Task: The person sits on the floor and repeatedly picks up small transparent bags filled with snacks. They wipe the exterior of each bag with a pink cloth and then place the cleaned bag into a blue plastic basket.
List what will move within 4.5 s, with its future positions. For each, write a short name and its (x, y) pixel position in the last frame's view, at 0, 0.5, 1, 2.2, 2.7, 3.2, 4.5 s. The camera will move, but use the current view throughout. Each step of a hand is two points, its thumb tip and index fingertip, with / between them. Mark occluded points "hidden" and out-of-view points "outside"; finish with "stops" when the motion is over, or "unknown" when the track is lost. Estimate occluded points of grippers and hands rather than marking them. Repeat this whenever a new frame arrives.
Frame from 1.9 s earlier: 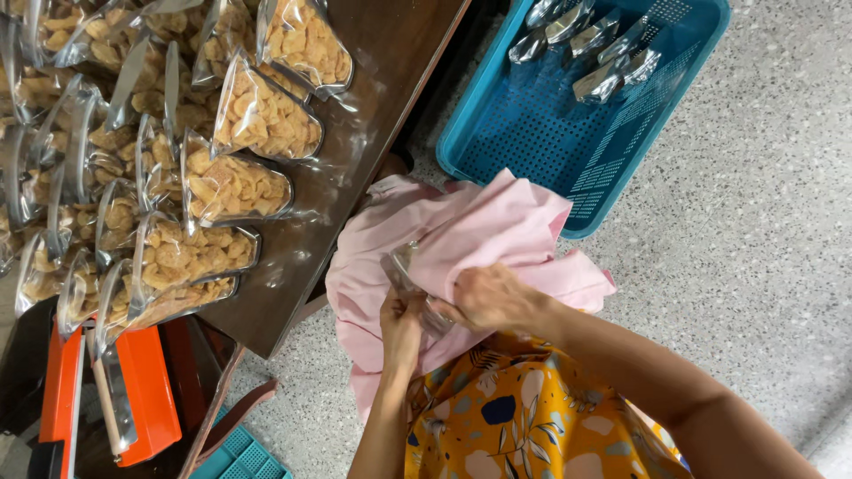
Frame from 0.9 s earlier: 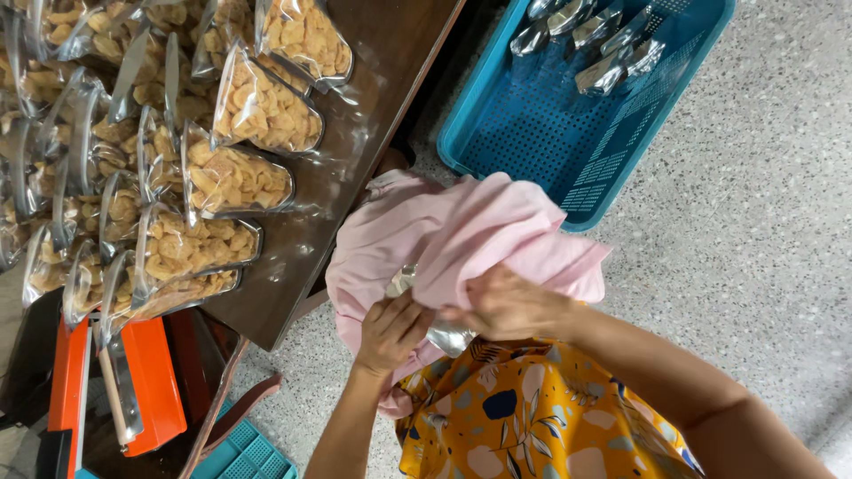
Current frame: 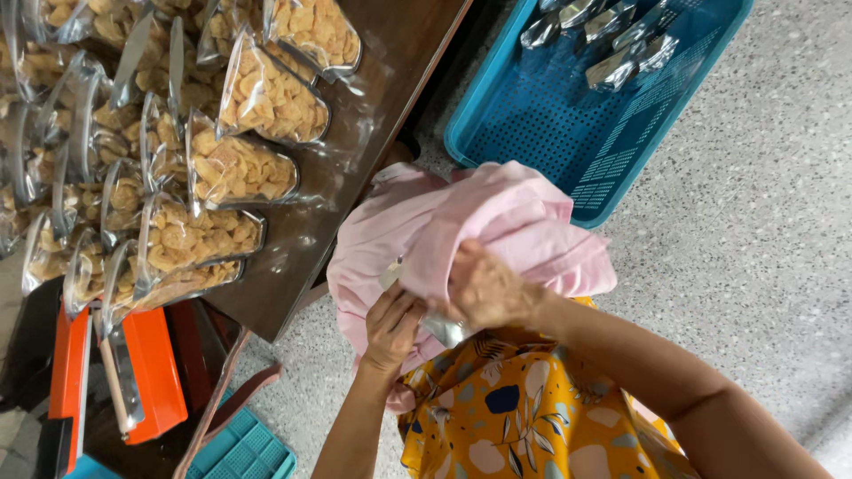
pink cloth: (466, 253) (463, 245) (441, 255) (442, 253) (470, 255) (460, 256) (440, 257)
clear foil-backed snack bag: (437, 313) (442, 294) (480, 257) (480, 255) (483, 258) (478, 258) (483, 267)
left hand: (428, 294)/(426, 293) (442, 298)/(442, 298) (502, 191)/(503, 173) (484, 191)/(489, 182) (527, 196)/(490, 175) (511, 203)/(488, 166) (498, 196)/(498, 193)
right hand: (437, 295)/(444, 277) (575, 175)/(541, 178) (544, 256)/(564, 266) (503, 200)/(513, 195) (646, 225)/(626, 209) (543, 252)/(546, 223) (507, 213)/(504, 202)

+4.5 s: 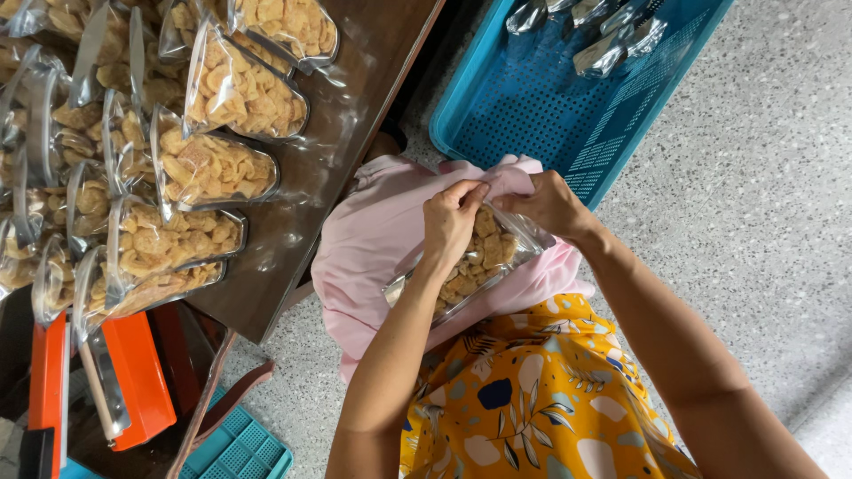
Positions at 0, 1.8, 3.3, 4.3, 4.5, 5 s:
pink cloth: (426, 253) (453, 241) (461, 178) (461, 256) (466, 250) (425, 250)
clear foil-backed snack bag: (473, 259) outside outside hidden hidden hidden
clear foil-backed snack bag: (599, 56) (599, 56) (568, 68) (407, 215) (424, 222) (386, 254)
left hand: (486, 186)/(486, 183) outside (483, 116)/(490, 72) (342, 244)/(358, 248) (365, 250)/(384, 257) (395, 275)/(398, 261)
right hand: (496, 204)/(493, 192) (563, 243)/(586, 254) (596, 98)/(591, 80) (608, 149)/(582, 146) (702, 129)/(627, 123) (402, 283)/(434, 270)

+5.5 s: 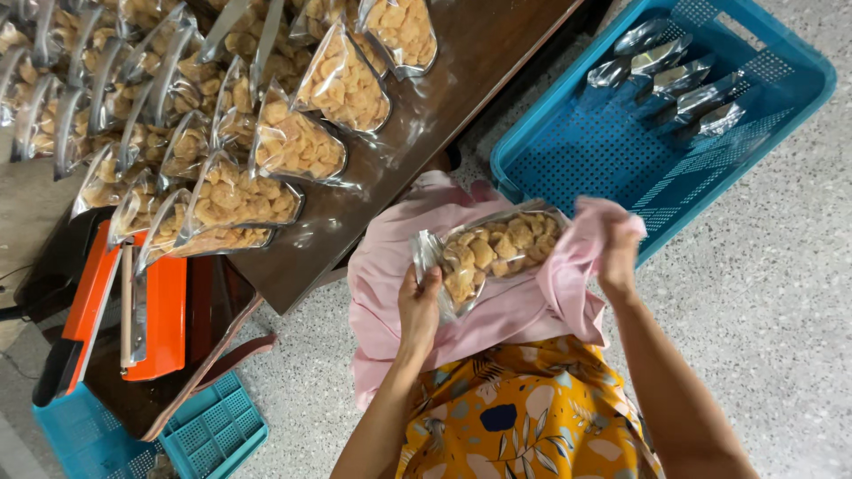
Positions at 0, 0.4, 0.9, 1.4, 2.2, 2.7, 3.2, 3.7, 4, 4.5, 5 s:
pink cloth: (479, 293) (477, 265) (478, 284) (473, 264) (472, 272) (446, 285) (449, 283) (451, 287) (449, 289) (475, 288) (457, 286)
clear foil-backed snack bag: (490, 250) (432, 268) (490, 241) (460, 329) (452, 280) (484, 278) (479, 272) (480, 270) (484, 268) (484, 269) (470, 272)
left hand: (435, 271)/(433, 261) (435, 278)/(441, 275) (439, 269)/(438, 273) (454, 319)/(449, 318) (474, 297)/(477, 285) (503, 219)/(505, 213) (488, 209)/(487, 203) (503, 213)/(504, 205) (506, 211)/(500, 199) (533, 227)/(505, 198) (530, 229)/(512, 197)
right hand: (616, 221)/(597, 218) (452, 291)/(458, 275) (639, 210)/(610, 205) (486, 313)/(532, 322) (622, 224)/(599, 211) (548, 276)/(569, 285) (550, 282)/(581, 298) (516, 218)/(549, 232) (561, 287)/(567, 294) (599, 260)/(593, 249) (538, 233)/(561, 227)

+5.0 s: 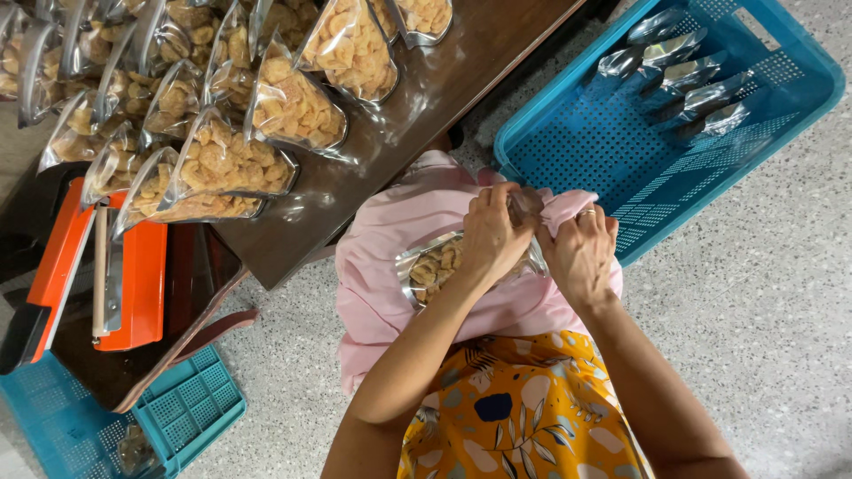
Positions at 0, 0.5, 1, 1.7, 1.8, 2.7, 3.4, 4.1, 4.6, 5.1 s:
pink cloth: (459, 273) (460, 273) (460, 274) (457, 265) (456, 261) (473, 283) (469, 279) (469, 279) (469, 279) (495, 273)
clear foil-backed snack bag: (466, 259) (478, 260) (480, 261) (478, 254) (480, 255) hidden outside outside outside hidden
clear foil-backed snack bag: (724, 120) (724, 120) (724, 120) (724, 120) (724, 120) (724, 120) (724, 120) (687, 140) (655, 179) (475, 223)
left hand: (530, 218)/(514, 184) (507, 211)/(504, 188) (508, 207)/(510, 198) (520, 198)/(521, 190) (527, 208)/(532, 193) unknown
right hand: (537, 222)/(560, 218) (530, 229)/(556, 220) (525, 216)/(528, 200) (554, 269)/(568, 274) (556, 272)/(561, 267) (574, 271)/(574, 261) (695, 133)/(714, 116) (700, 184)/(697, 181) (679, 218)/(720, 188) (701, 202)/(648, 202)

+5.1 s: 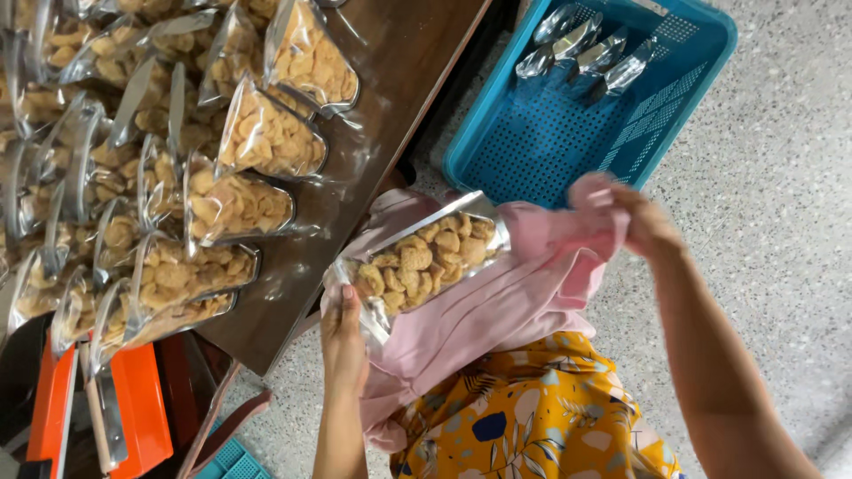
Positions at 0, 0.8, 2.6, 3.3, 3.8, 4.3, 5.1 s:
pink cloth: (473, 293) (449, 280) (448, 287) (456, 288) (441, 293) (436, 289) (425, 295)
clear foil-backed snack bag: (423, 263) (402, 280) (421, 320) (438, 300) (438, 309) (464, 308) (459, 295)
left hand: (349, 290)/(350, 279) (414, 315)/(412, 293) (432, 351)/(421, 348) (423, 338)/(423, 344) (419, 337)/(416, 344) (519, 262)/(530, 253) (465, 231)/(463, 228)
right hand: (619, 182)/(580, 192) (437, 341)/(443, 322) (463, 341)/(497, 336) (579, 245)/(561, 277) (497, 222)/(490, 226) (553, 308)/(542, 298) (529, 295)/(538, 293)

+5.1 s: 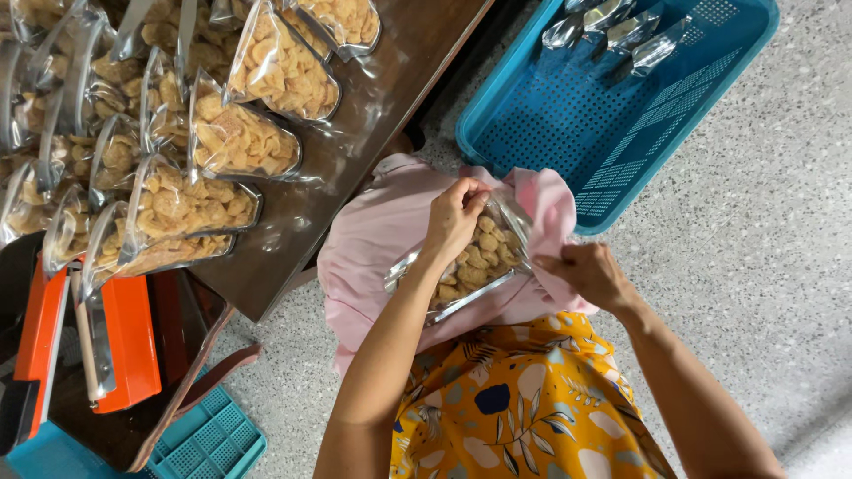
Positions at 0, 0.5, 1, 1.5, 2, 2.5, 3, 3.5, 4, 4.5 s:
pink cloth: (433, 259) (459, 263) (444, 262) (443, 262) (443, 262) (441, 264) (444, 264) (445, 262) (465, 281) (454, 279)
clear foil-backed snack bag: (473, 255) (477, 259) (477, 258) (476, 258) (463, 266) (477, 263) (477, 263) (465, 268) (475, 203) outside
left hand: (486, 194)/(485, 190) (523, 208)/(492, 178) (512, 209)/(496, 173) (524, 210)/(501, 181) (525, 215)/(506, 181) (495, 198)/(496, 189) (500, 189)/(496, 188) (512, 220)/(510, 200) (461, 163)/(468, 149) outside
right hand: (542, 267)/(551, 267) (601, 242)/(593, 230) (544, 250)/(548, 237) (537, 231)/(552, 203) (530, 221)/(536, 201) (511, 209)/(523, 188) (521, 225)/(521, 213) (543, 266)/(542, 252) (548, 268)/(560, 282) (546, 275)/(553, 278)

